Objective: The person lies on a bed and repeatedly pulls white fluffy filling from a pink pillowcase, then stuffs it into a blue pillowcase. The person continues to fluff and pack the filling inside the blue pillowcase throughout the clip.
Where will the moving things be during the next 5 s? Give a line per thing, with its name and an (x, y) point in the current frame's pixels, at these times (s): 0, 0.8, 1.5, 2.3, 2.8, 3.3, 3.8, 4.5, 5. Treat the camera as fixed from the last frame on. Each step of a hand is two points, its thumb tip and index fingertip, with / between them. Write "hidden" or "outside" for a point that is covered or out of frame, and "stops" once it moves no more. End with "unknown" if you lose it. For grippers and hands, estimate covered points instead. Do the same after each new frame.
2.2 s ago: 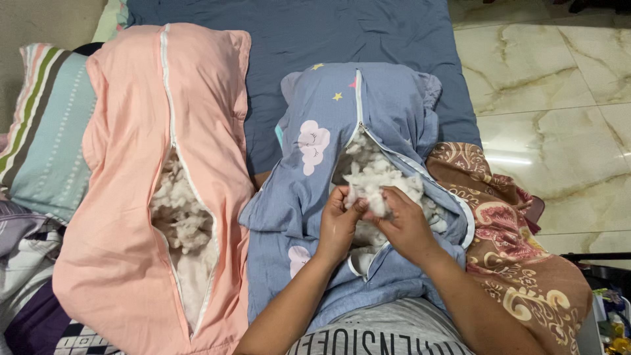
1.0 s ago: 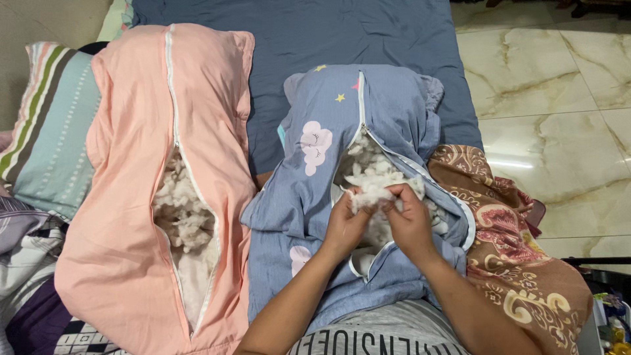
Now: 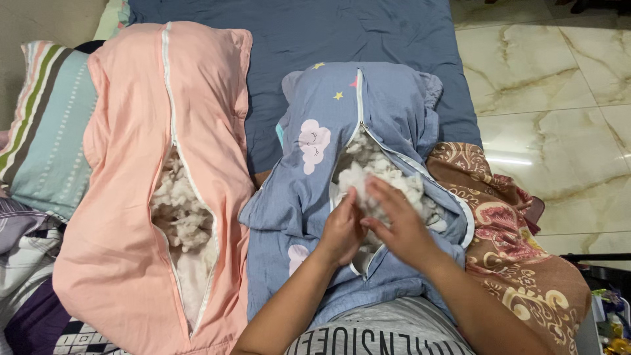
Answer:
white fluffy filling: (363, 191) (373, 194) (375, 182) (381, 195) (372, 185) (385, 190) (376, 190) (382, 198) (370, 211)
left hand: (347, 194)/(364, 198) (377, 212)/(363, 208) (371, 204)/(359, 208) (334, 187)/(333, 190) (350, 199)/(350, 187) (361, 197)/(354, 192) (355, 196)/(362, 178) (310, 197)/(310, 176) (345, 205)/(350, 185)
right hand: (379, 216)/(377, 187) (377, 205)/(371, 190) (388, 180)/(383, 168) (403, 158)/(398, 144) (394, 184)/(380, 166) (404, 161)/(396, 159) (390, 172)/(383, 164) (326, 189)/(317, 175) (390, 206)/(386, 192)

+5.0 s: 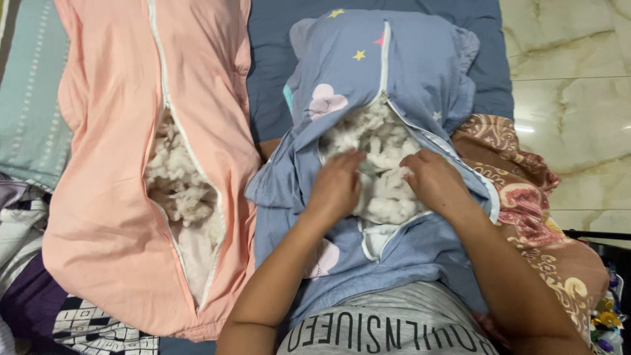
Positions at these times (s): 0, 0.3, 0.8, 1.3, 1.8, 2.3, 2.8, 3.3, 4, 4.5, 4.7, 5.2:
white fluffy filling: (383, 182) (418, 186) (399, 179) (374, 170) (395, 169) (397, 163) (392, 164) (396, 177) (397, 173) (404, 166) (395, 178) (413, 171)
left hand: (355, 176)/(362, 153) (415, 188)/(410, 169) (383, 165)/(384, 157) (349, 153)/(351, 145) (379, 180)/(379, 172) (396, 181)/(395, 169) (387, 180)/(386, 167) (389, 193)/(389, 174) (397, 182)/(397, 168) (373, 173)/(382, 162) (379, 173)/(395, 156) (391, 192)/(388, 193)
right hand: (405, 178)/(401, 162) (419, 179)/(432, 152) (412, 206)/(428, 145) (443, 212)/(438, 172) (440, 160)/(423, 152) (422, 173)/(414, 162) (404, 179)/(400, 180) (402, 188)/(401, 174) (417, 180)/(406, 168) (440, 153)/(435, 147) (397, 194)/(399, 171) (427, 162)/(426, 156)

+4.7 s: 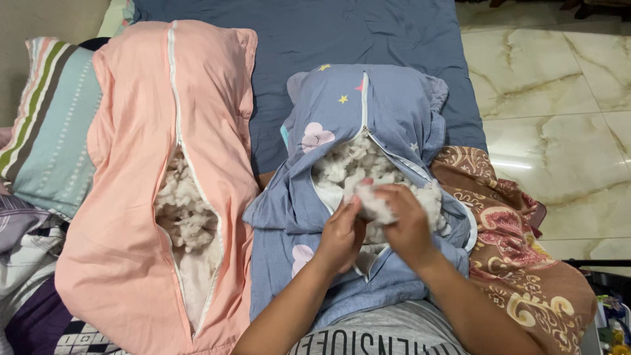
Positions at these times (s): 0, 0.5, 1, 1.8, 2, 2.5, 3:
white fluffy filling: (373, 202) (390, 196) (369, 205) (382, 204) (391, 207) (391, 205) (377, 194)
left hand: (358, 198)/(373, 185) (371, 216)/(368, 217) (364, 209)/(363, 193) (379, 214)/(373, 208) (378, 222)/(372, 215) (374, 218)/(369, 211) (374, 207)/(379, 194)
right hand: (375, 217)/(374, 195) (402, 190)/(400, 184) (371, 224)/(378, 183) (401, 190)/(395, 191) (425, 169)/(418, 170) (414, 179)/(411, 172) (391, 199)/(382, 192)

